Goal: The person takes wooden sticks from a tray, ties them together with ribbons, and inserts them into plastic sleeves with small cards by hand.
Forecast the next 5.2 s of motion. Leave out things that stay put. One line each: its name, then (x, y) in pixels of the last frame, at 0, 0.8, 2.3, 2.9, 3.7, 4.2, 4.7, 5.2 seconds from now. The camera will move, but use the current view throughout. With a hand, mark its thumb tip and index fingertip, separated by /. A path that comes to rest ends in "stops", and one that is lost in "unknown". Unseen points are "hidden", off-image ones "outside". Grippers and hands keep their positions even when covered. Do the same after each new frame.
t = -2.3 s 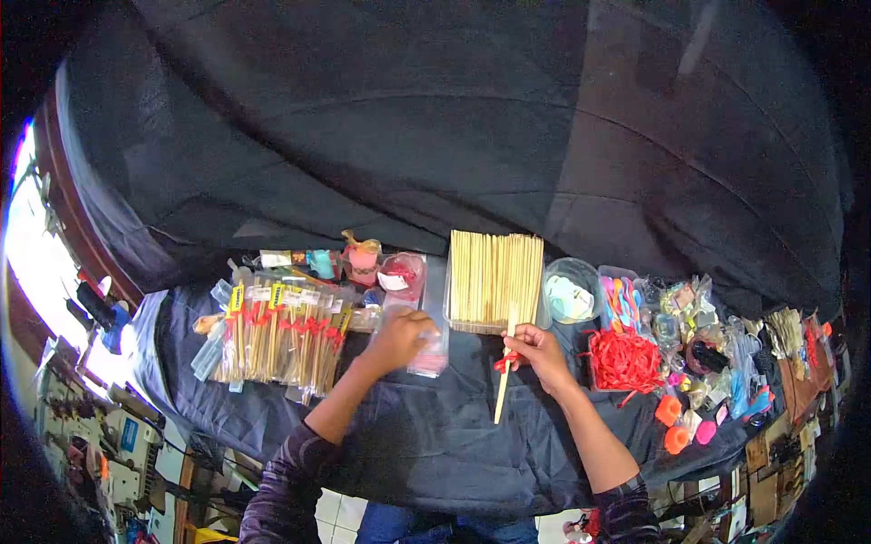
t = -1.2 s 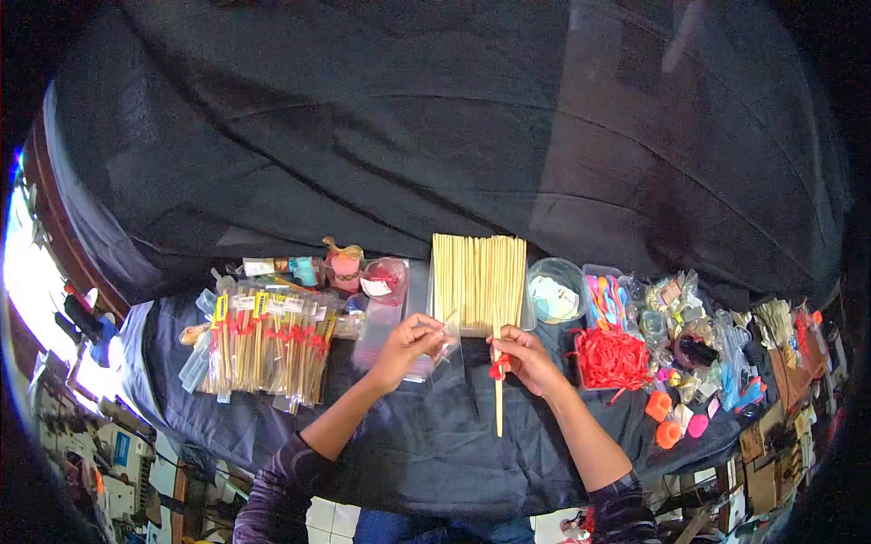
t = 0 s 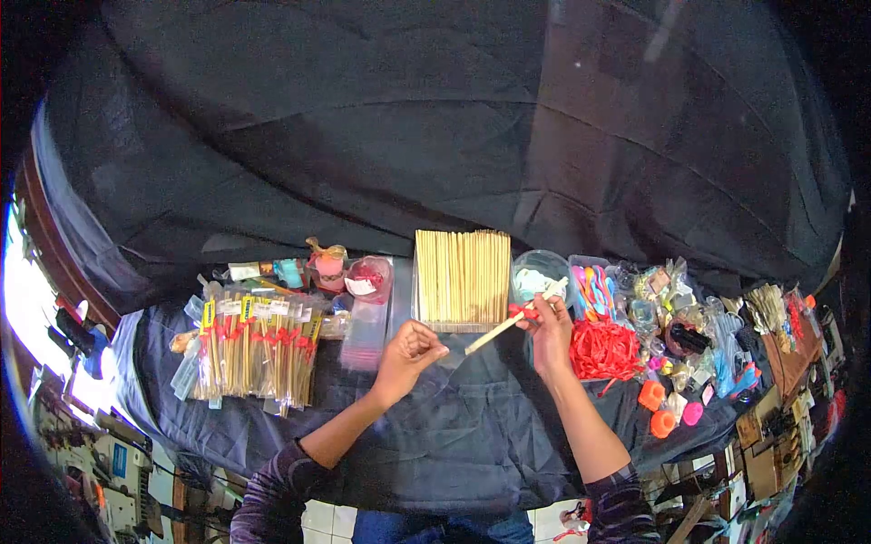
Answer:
pair of wooden sticks tied with a red bow: (519, 317) (521, 311) (468, 356) (451, 375) (432, 405) stops
clear plastic sleeve: (433, 364) (434, 371) (438, 387) (438, 400) (433, 405) stops
left hand: (444, 351)/(435, 340) (439, 348)/(432, 344) (456, 365)/(450, 350) (451, 356)/(451, 354) (443, 338)/(441, 339) (434, 342)/(434, 341) stops
right hand: (541, 296)/(541, 301) (543, 294)/(544, 295) (481, 332)/(495, 307) (474, 337)/(484, 312) (453, 359)/(454, 341) (533, 282)/(526, 273) (529, 291)/(521, 278) (534, 292)/(536, 275)

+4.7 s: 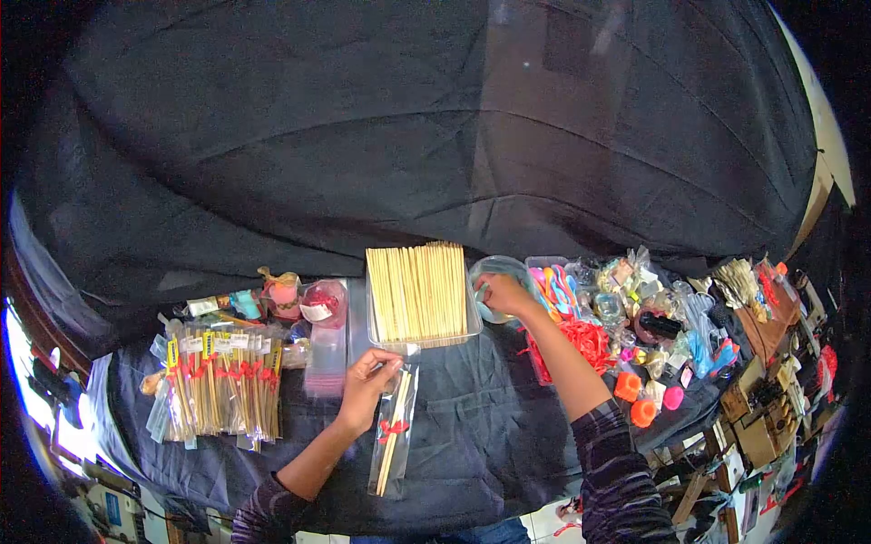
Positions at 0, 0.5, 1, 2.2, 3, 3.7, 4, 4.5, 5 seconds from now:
small white card: hidden (493, 287) (505, 281) (447, 301) (407, 353) (409, 376) (404, 378) (401, 384) (398, 391)
right hand: (488, 298)/(478, 286) (493, 299)/(493, 282) (500, 286)/(503, 279) (460, 308)/(455, 300) (422, 347)/(416, 343) (421, 364)/(411, 363) (421, 374)/(407, 366) (417, 377)/(410, 371) (418, 380)/(409, 378)

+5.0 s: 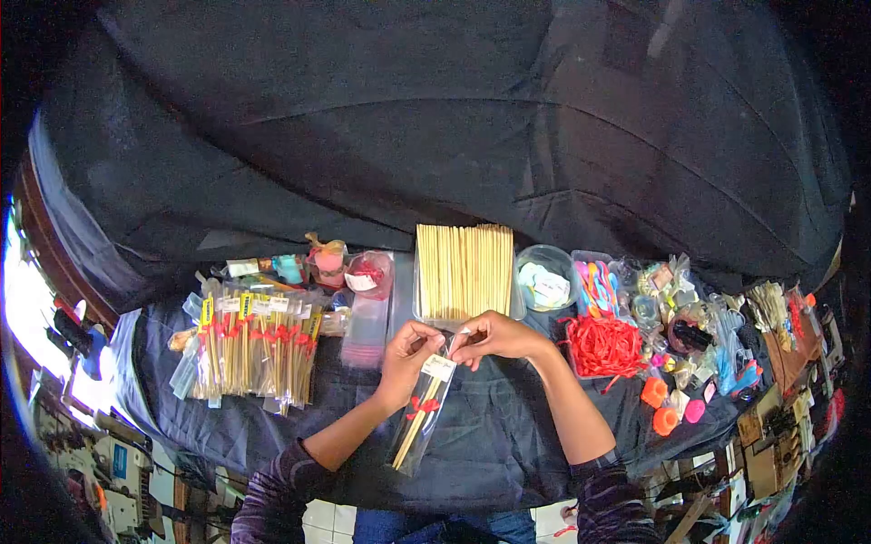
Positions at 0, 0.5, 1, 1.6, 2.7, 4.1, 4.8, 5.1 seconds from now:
pair of wooden sticks tied with a red bow: (422, 407) (433, 381) (440, 373) (457, 330) (449, 309) (249, 340) hidden hidden
clear plastic sleeve: (423, 405) (435, 377) (441, 368) (457, 326) (449, 306) (248, 337) hidden hidden
small white card: (438, 367) (447, 338) (444, 327) (461, 287) (455, 281) hidden hidden hidden
left hand: (440, 337)/(437, 337) (434, 334)/(437, 331) (437, 322)/(435, 312) (452, 268)/(438, 251) (445, 266)/(445, 257) (265, 298)/(264, 285) (271, 295)/(272, 289) (418, 320)/(427, 304)
right hand: (460, 358)/(451, 355) (459, 323)/(456, 319) (453, 310)/(450, 302) (472, 269)/(488, 238) (472, 264)/(472, 254) (497, 247)/(487, 237) (549, 235)/(542, 224) (551, 237)/(544, 227)

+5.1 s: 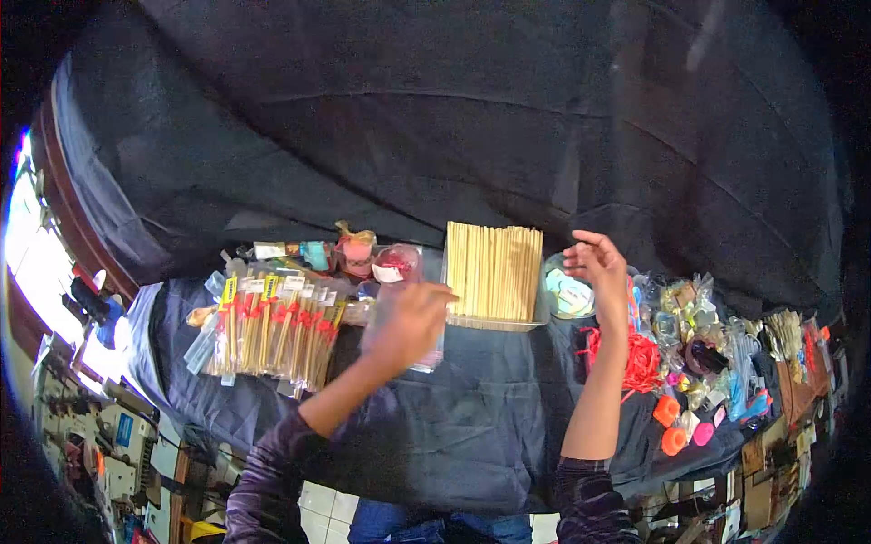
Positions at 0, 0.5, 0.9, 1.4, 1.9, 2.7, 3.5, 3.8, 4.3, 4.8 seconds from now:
wooden stick: hidden hidden (537, 273) (481, 306) (470, 345) (466, 360) stops
wooden stick: hidden hidden hidden hidden hidden (528, 273) (478, 361) stops
left hand: (443, 316)/(453, 301) (483, 347)/(498, 323) (480, 347)/(496, 321) (466, 327)/(474, 317) (469, 348)/(466, 339) (468, 353)/(472, 341) stops
right hand: (582, 244)/(575, 234) (552, 266)/(556, 248) (540, 241)/(543, 229) (496, 324)/(488, 310) (480, 424)/(467, 415) (527, 244)/(527, 228) (486, 314)/(489, 299) (479, 320)/(480, 305) stops

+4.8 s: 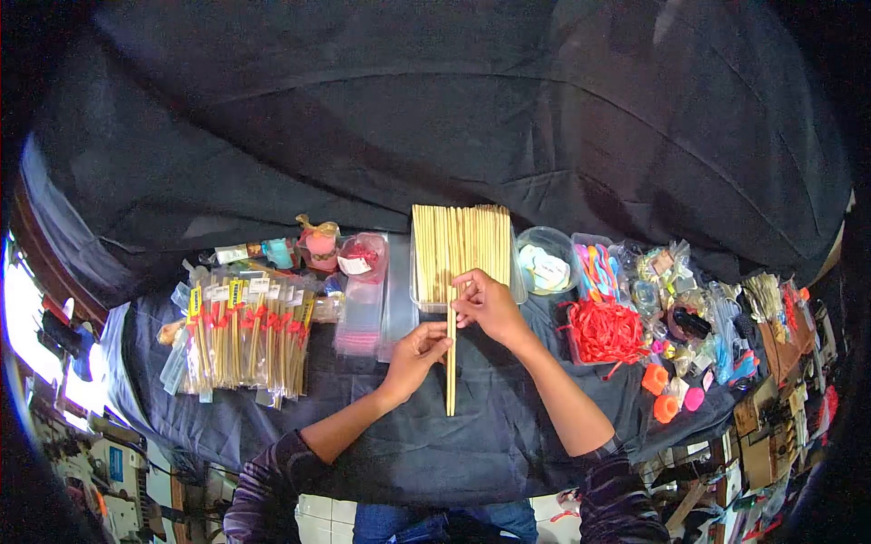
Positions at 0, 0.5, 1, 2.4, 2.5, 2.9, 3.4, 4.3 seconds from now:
red ribbon: hidden hidden hidden (543, 292) (507, 311) (479, 367) (465, 345) (562, 282)
left hand: (449, 340)/(451, 329) (445, 338)/(448, 332) (434, 329)/(430, 328) (433, 335)/(431, 327) (437, 342)/(436, 332) (460, 360)/(460, 337) (451, 347)/(449, 346) (426, 320)/(432, 317)
right hand: (455, 303)/(457, 287) (561, 246)/(558, 233) (613, 291)/(614, 291) (553, 293)/(552, 295) (519, 309)/(518, 306) (479, 355)/(473, 357) (475, 351)/(470, 331) (577, 285)/(576, 294)

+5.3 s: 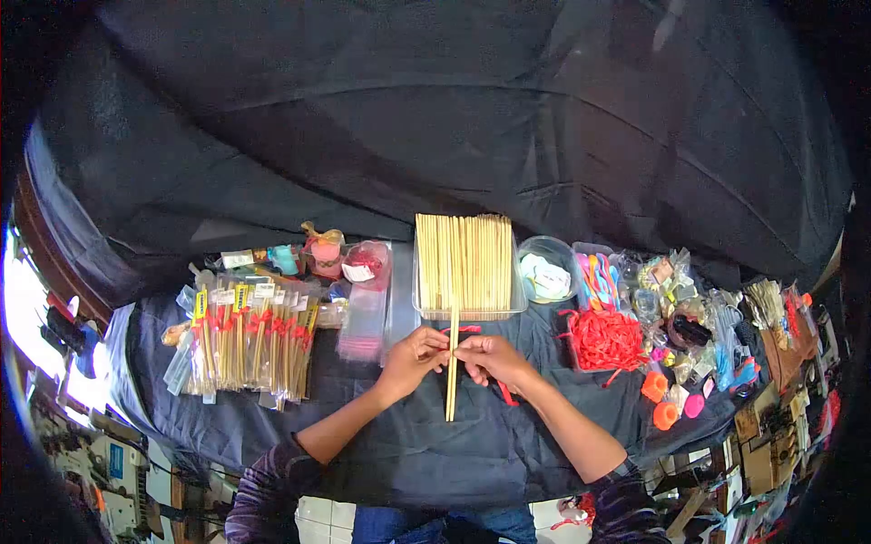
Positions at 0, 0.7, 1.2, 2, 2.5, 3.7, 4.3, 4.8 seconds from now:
red ribbon: (479, 359) (473, 358) (471, 363) (463, 350) (458, 351) (453, 342) stops
right hand: (458, 352)/(458, 362) (451, 349)/(454, 359) (450, 349)/(455, 359) (452, 350)/(454, 357) (462, 353)/(458, 359) (462, 344)/(458, 344) stops

